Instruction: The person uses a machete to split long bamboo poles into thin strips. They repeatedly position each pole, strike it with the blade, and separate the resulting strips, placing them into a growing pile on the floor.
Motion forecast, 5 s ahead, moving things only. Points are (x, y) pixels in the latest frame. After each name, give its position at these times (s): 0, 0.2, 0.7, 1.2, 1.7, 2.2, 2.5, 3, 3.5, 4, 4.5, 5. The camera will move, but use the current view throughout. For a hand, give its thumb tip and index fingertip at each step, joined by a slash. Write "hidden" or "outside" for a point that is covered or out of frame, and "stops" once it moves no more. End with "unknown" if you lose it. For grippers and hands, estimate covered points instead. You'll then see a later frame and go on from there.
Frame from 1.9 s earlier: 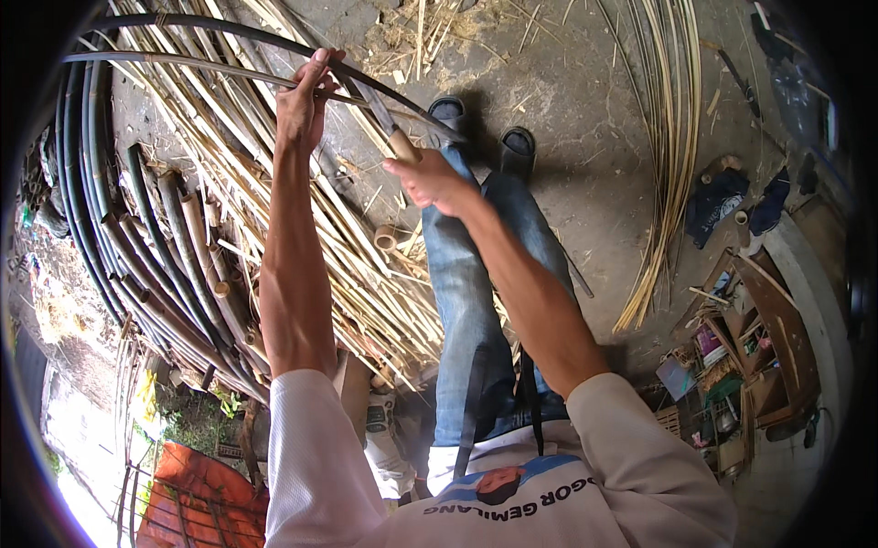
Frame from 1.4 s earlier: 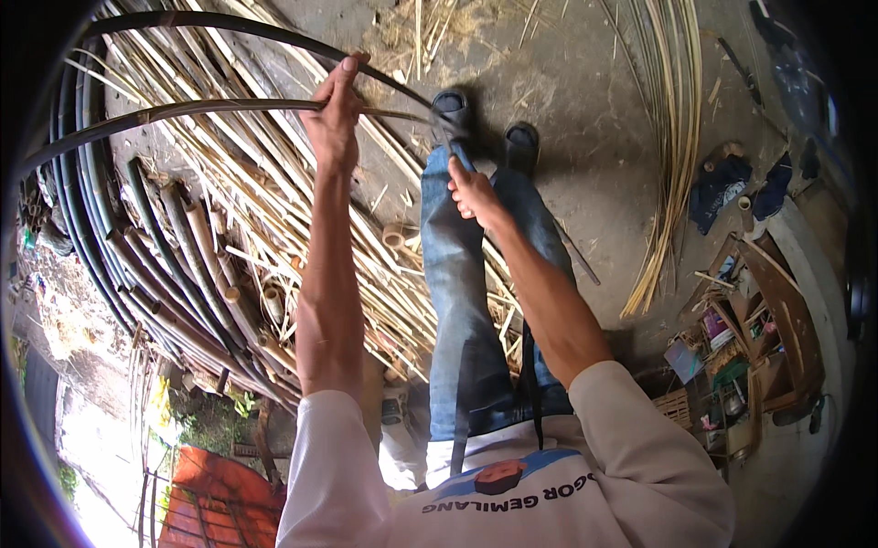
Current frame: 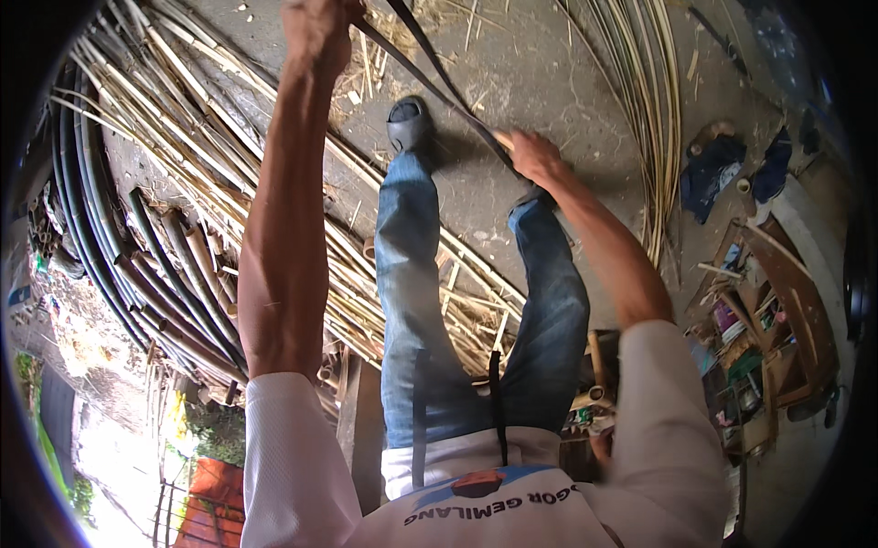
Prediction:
machete with wooden handle: (494, 136) (509, 156) (534, 196) (474, 200) (515, 210) (534, 227) (636, 327) hidden hidden hidden (819, 260) (696, 293)
long dark bamboo strip: (384, 27) (398, 39) (362, 47) (307, 130) (279, 187) (248, 242) (344, 397) (802, 361) hidden hidden hidden hidden
right hand: (507, 141)/(511, 131) (524, 174)/(529, 166) (536, 216)/(545, 211) (481, 231)/(494, 234) (517, 228)/(529, 231) (553, 262)/(562, 258) (640, 333)/(638, 336) (651, 355)/(635, 356) (670, 376)/(655, 380) (714, 297)/(704, 299) (791, 288)/(787, 272) (681, 320)/(685, 324)

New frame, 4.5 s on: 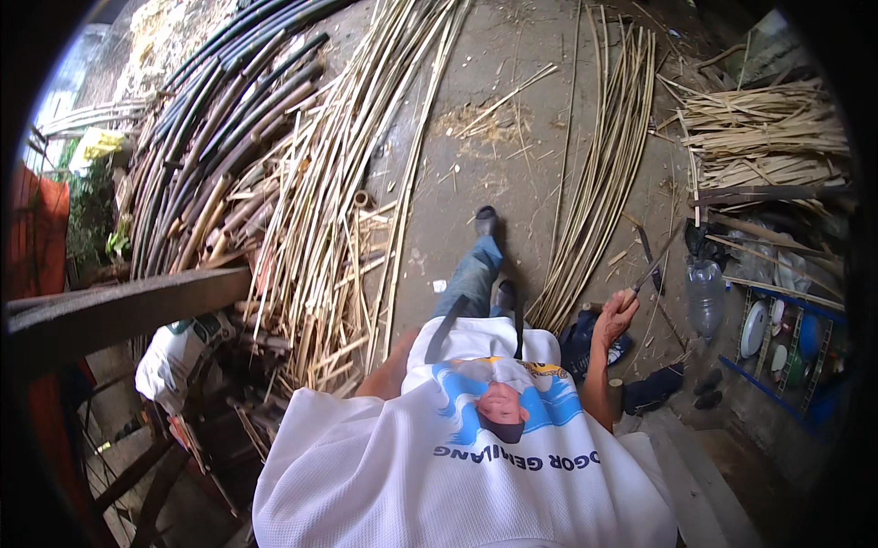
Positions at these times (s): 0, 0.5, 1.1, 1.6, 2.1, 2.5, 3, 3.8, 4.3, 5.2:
machete with wooden handle: (648, 274) (541, 277) (470, 341) (474, 338) (457, 313) (518, 250) (556, 252) hidden hidden (737, 430)
long bamboo strip with dark skin and pale inside: (418, 123) (418, 123) (388, 237) (398, 224) (363, 166) (371, 113) (412, 70) hidden (720, 107) (705, 254)
left hand: (421, 321)/(421, 331) (391, 360)/(390, 363) (385, 290)/(380, 288) (394, 286)/(392, 291) (351, 286)/(347, 293) (334, 331)/(333, 339) (376, 191)/(371, 207) unknown
right hand: (621, 292)/(621, 294) (521, 310)/(523, 323) (463, 353)/(470, 358) (465, 353)/(469, 355) (448, 319)/(462, 325) (503, 257)/(510, 273) (545, 258)/(542, 274) unknown

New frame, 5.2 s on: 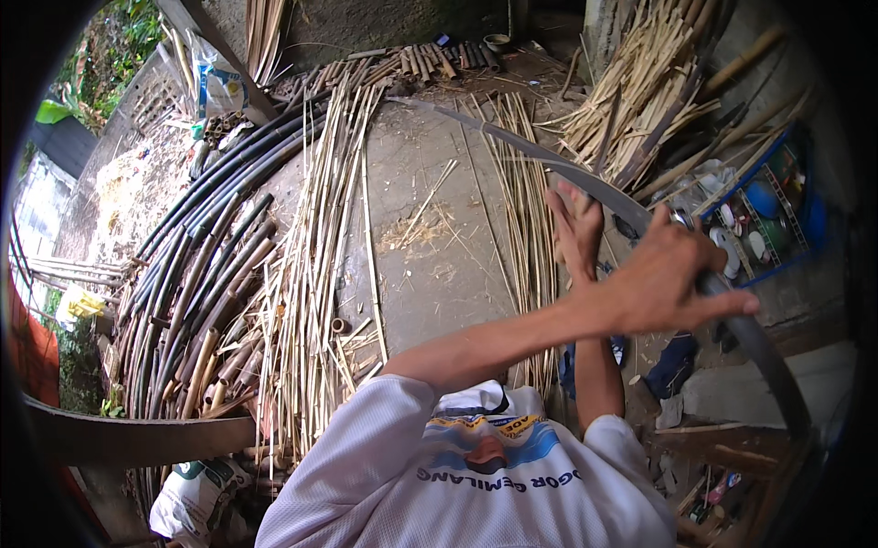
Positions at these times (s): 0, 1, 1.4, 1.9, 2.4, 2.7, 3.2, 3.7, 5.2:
machete with wooden handle: (686, 223) (747, 405) (738, 469) (743, 462) (744, 447) (744, 442) (757, 421) (739, 430) (745, 418)
long bamboo strip with dark skin and pale inside: (604, 195) (666, 408) (689, 403) (689, 394) (682, 389) (687, 387) (694, 369) (693, 373) (701, 377)
left hand: (750, 313)/(703, 290) (713, 421)/(679, 376) (717, 434)/(670, 381) (719, 412)/(681, 376) (712, 408)/(682, 378) (718, 405)/(696, 375) (715, 382)/(689, 374) (715, 387)/(684, 370) (727, 393)/(721, 370)
right hand: (554, 195)/(567, 194) (703, 442)/(705, 418) (733, 488)/(674, 504) (730, 487)/(678, 495) (727, 481)/(714, 443) (732, 470)/(713, 440) (746, 448)/(727, 417) (724, 457)/(680, 466) (734, 446)/(689, 440)

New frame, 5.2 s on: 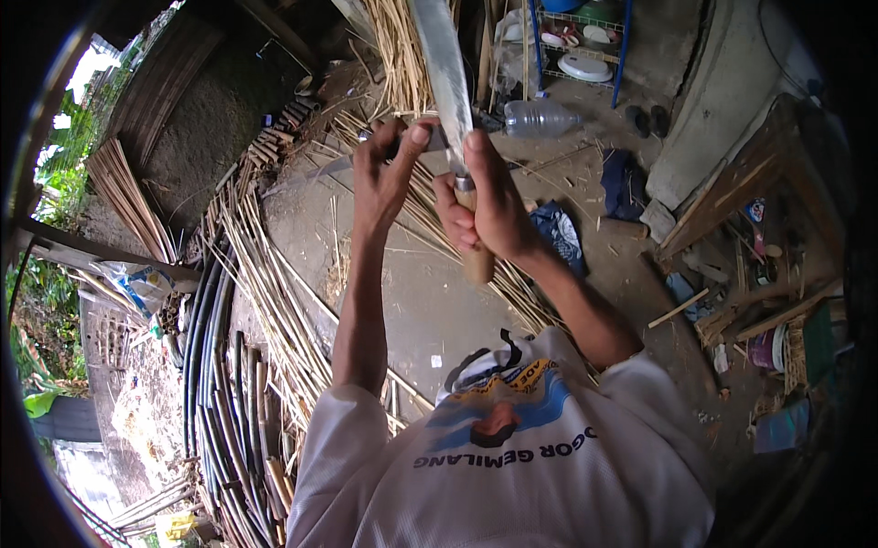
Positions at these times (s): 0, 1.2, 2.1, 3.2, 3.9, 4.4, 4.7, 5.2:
machete with wooden handle: (454, 116) (449, 61) (247, 98) (175, 292) (231, 60) (167, 107) (154, 137) (202, 143)
long bamboo strip with dark skin and pale inside: (384, 151) (348, 133) (230, 127) (130, 307) (152, 251) (138, 209) (148, 199) (145, 154)
left hand: (426, 128)/(429, 125) (410, 86)/(404, 102) (241, 9)/(225, 6) (63, 275)/(63, 284) (89, 443)/(86, 422) (29, 314)/(31, 323) (48, 214)/(48, 222) (128, 114)/(115, 106)
right hand: (477, 141)/(444, 193) (443, 76)/(448, 106) (245, 127)/(262, 98) (195, 287)/(190, 282) (219, 62)/(217, 54) (175, 129)/(195, 122) (162, 164)/(173, 164) (211, 157)/(219, 158)

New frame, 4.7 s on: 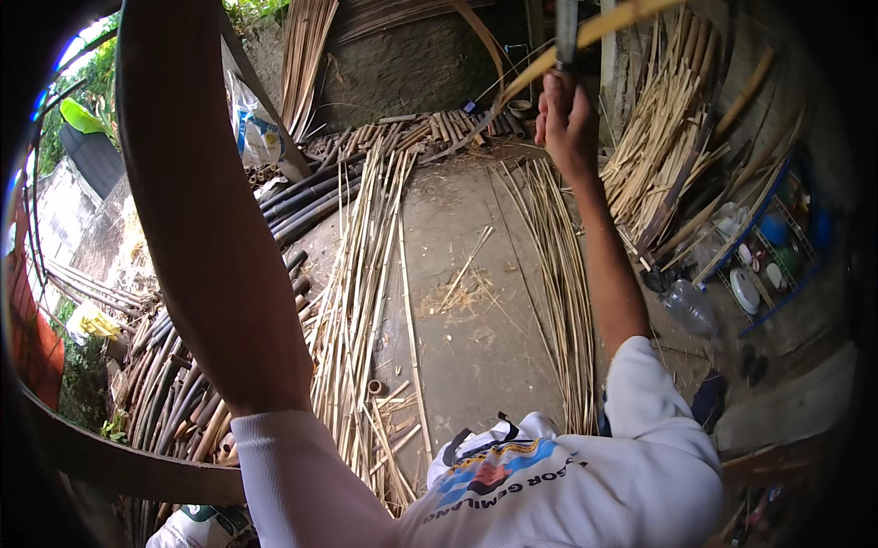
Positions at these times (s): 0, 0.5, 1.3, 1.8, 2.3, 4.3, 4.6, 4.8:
machete with wooden handle: (565, 48) (505, 88) (506, 16) (594, 45) (490, 54) (510, 29) (463, 23) (448, 84)
long bamboo strip with dark skin and pale inside: (503, 93) (541, 46) (500, 18) (495, 45) (465, 30) (429, 48) (426, 47) (437, 41)
right hand: (544, 82)/(543, 95) (502, 111)/(506, 119) (503, 18)/(512, 12) (592, 47)/(597, 44) (477, 56)/(482, 58) (506, 15)/(505, 18) (451, 19)/(454, 22) (447, 89)/(450, 92)

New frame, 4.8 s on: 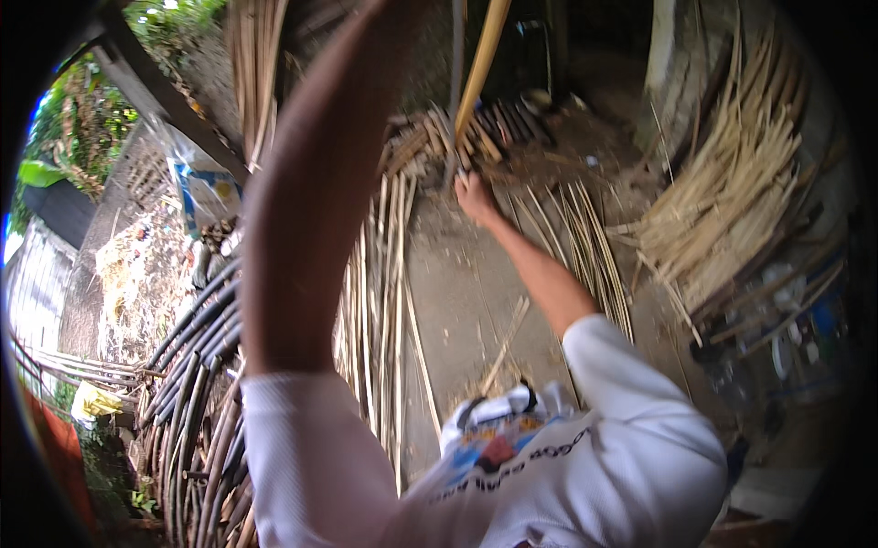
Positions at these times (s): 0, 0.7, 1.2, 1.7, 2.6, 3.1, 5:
machete with wooden handle: (457, 164) (504, 158) (500, 212) (477, 175) (441, 354) (426, 350) (444, 377)
long bamboo strip with dark skin and pale inside: (460, 116) (477, 144) (482, 206) (464, 251) (417, 310) (389, 298) (414, 336)
right hand: (457, 178)/(462, 179) (498, 184)/(517, 194) (514, 242)/(532, 247) (484, 160)/(482, 163) (458, 367)/(463, 359) (437, 363)/(443, 358) (458, 384)/(461, 380)

